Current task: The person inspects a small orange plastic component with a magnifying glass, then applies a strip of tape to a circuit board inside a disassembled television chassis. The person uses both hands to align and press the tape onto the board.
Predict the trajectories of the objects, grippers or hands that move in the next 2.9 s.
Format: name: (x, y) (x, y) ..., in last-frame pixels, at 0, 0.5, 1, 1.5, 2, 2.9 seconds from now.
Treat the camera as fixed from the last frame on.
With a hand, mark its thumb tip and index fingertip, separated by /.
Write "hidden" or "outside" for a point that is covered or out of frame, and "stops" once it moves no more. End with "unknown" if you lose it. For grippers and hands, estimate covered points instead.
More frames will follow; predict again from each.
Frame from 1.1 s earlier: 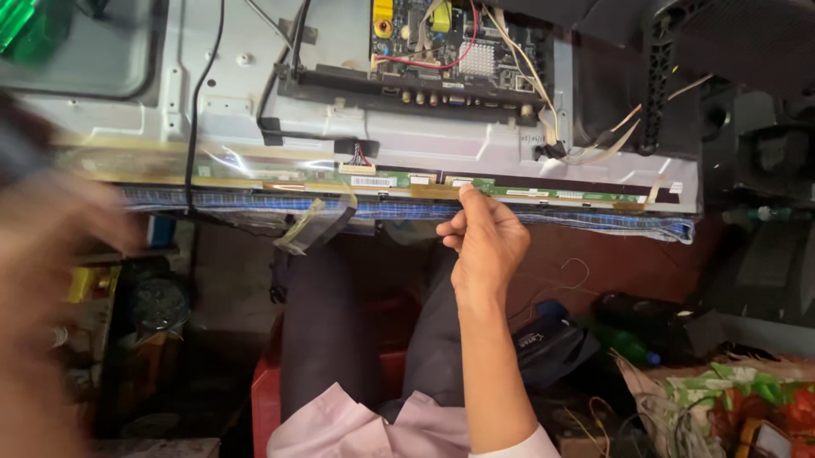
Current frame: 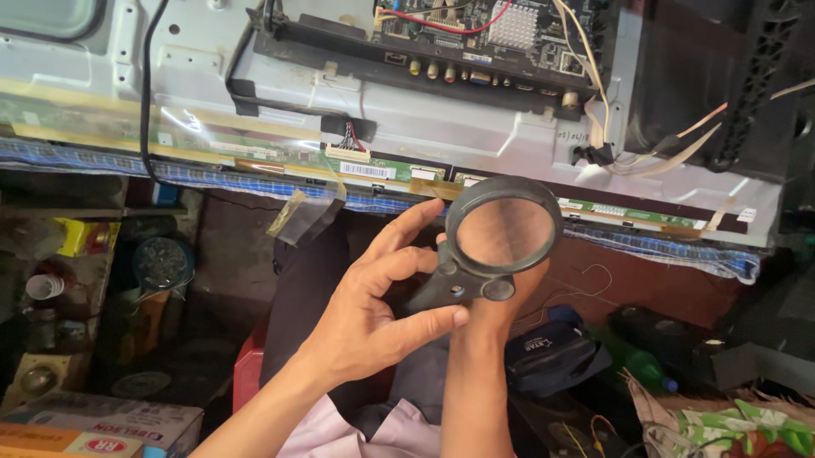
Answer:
right hand: (476, 214)/(490, 204) (490, 205)/(489, 204) (489, 206)/(488, 205) (486, 213)/(491, 206) (490, 211)/(492, 203) (494, 219)/(495, 205)

